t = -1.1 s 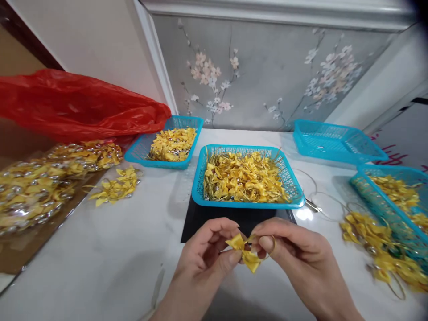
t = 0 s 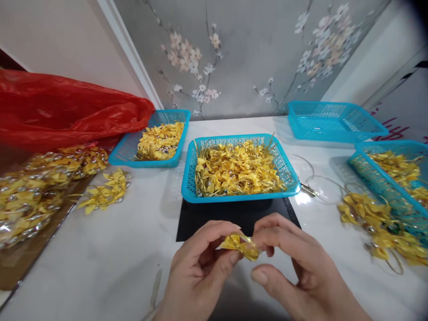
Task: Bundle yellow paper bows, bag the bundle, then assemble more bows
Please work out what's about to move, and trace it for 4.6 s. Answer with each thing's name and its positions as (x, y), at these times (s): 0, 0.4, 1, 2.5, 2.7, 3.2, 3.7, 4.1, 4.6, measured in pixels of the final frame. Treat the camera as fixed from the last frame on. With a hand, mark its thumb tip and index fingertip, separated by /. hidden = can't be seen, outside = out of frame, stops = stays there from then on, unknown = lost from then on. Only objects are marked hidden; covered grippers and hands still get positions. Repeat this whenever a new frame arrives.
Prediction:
yellow bow with silver bell: (239, 246) (243, 252) (242, 253) (241, 245) (239, 252) (241, 246) (237, 230) (233, 237) (233, 243)
left hand: (239, 248)/(242, 236) (245, 256)/(243, 232) (247, 252)/(237, 228) (231, 237)/(230, 249) (230, 234)/(235, 250) (235, 243)/(236, 242) (245, 255)/(237, 242) (235, 239)/(231, 256) (230, 234)/(226, 246)
right hand: (252, 269)/(247, 256) (253, 238)/(252, 254) (250, 236)/(252, 254) (257, 238)/(250, 224) (246, 241)/(246, 251) (255, 227)/(250, 242) (242, 241)/(247, 241) (242, 245)/(244, 243) (254, 238)/(247, 221)

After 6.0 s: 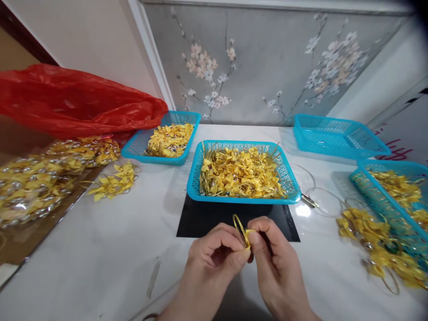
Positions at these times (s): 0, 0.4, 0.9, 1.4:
yellow bow with silver bell: (248, 239) (243, 239) (243, 241) (240, 245)
left hand: (251, 249)/(249, 264) (239, 243)/(237, 236) (235, 245)/(248, 247) (240, 233)/(238, 250)

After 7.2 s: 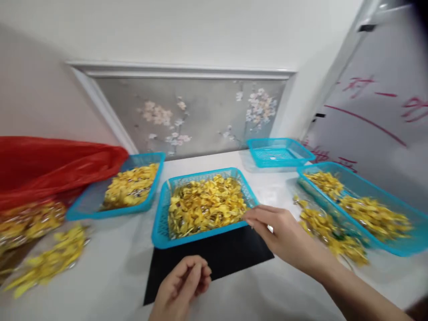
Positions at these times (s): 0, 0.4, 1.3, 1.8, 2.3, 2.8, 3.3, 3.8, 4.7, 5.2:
yellow bow with silver bell: hidden hidden hidden (189, 243) (204, 287) (215, 280) (216, 277) (216, 286) (236, 287) hidden
yellow bow with silver bell: hidden hidden hidden (207, 229) (215, 260) (232, 289) (240, 279) stops
left hand: (202, 264)/(206, 271) (188, 271)/(196, 283) (190, 273)/(198, 286) (187, 273)/(188, 256) (203, 274)/(208, 278) (225, 279)/(227, 283) (218, 269)/(219, 270) (219, 276)/(213, 272) (234, 284)/(239, 309) (220, 277)/(225, 273)
right hand: (249, 216)/(239, 222) (212, 219)/(209, 227) (216, 202)/(213, 202) (200, 213)/(208, 220) (213, 227)/(215, 239) (231, 254)/(233, 267) (237, 264)/(228, 256) (231, 289)/(229, 291) (242, 291)/(242, 300) (311, 215)/(309, 217)

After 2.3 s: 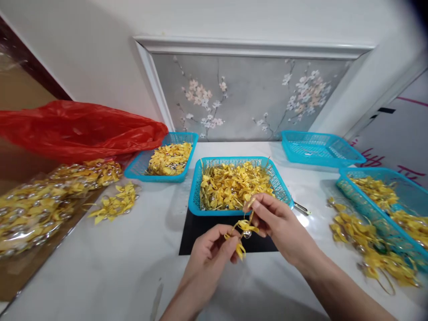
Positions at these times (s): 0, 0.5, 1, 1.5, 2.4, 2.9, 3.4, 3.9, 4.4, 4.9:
yellow bow with silver bell: (237, 246) (246, 244) (247, 242) (251, 247) (268, 254) hidden hidden hidden hidden hidden
yellow bow with silver bell: (247, 228) (260, 256) (265, 252) (265, 252) (265, 252) (265, 252) (265, 252) (261, 250) (256, 254) (264, 257)
left hand: (238, 236)/(241, 240) (256, 245)/(257, 249) (250, 236)/(249, 238) (255, 240)/(247, 236) (268, 251)/(270, 272) (251, 243)/(252, 242) (247, 242)/(250, 243) (265, 272)/(260, 242) (256, 258)/(259, 265) (257, 260)/(256, 261)
right hand: (252, 199)/(250, 211) (265, 227)/(264, 238) (266, 238)/(257, 229) (262, 254)/(259, 255) (274, 258)/(271, 266) (350, 216)/(345, 217) (276, 258)/(275, 252) (272, 238)/(268, 251) (269, 258)/(262, 247) (273, 250)/(270, 260)

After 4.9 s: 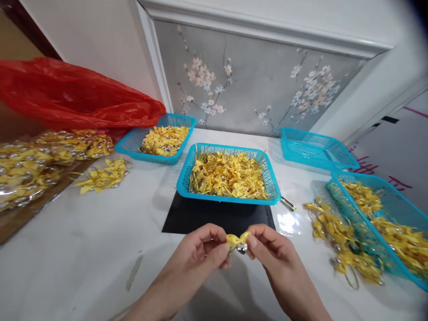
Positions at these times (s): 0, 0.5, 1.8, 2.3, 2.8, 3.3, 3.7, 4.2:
yellow bow with silver bell: (239, 242) (233, 245) (243, 251) (234, 242) (236, 234) (230, 235) (244, 243) hidden
left hand: (231, 244)/(230, 245) (228, 230)/(227, 246) (240, 251)/(239, 247) (234, 238)/(232, 249) (228, 239)/(229, 251) (227, 230)/(225, 245) (234, 237)/(235, 243) (223, 223)/(224, 231)
right hand: (249, 237)/(245, 246) (252, 230)/(245, 254) (252, 236)/(250, 235) (249, 251)/(250, 240) (228, 247)/(227, 272) (262, 229)/(257, 238) (255, 231)/(252, 242) (321, 200)/(320, 198)

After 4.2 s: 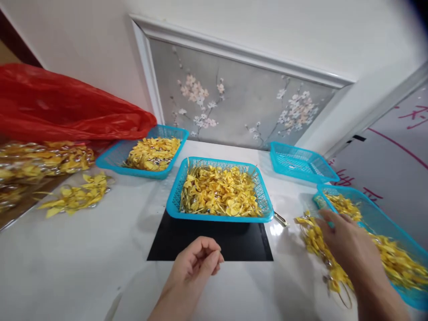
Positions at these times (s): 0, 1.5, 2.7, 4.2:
yellow bow with silver bell: hidden (235, 277) (238, 298) (233, 290)
left hand: (220, 248)/(221, 257) (221, 261)/(221, 258) (226, 293)/(235, 300) (231, 302)/(233, 282)
right hand: (314, 216)/(312, 213) (240, 247)/(236, 262) (242, 291)/(233, 290) (246, 290)/(242, 300)

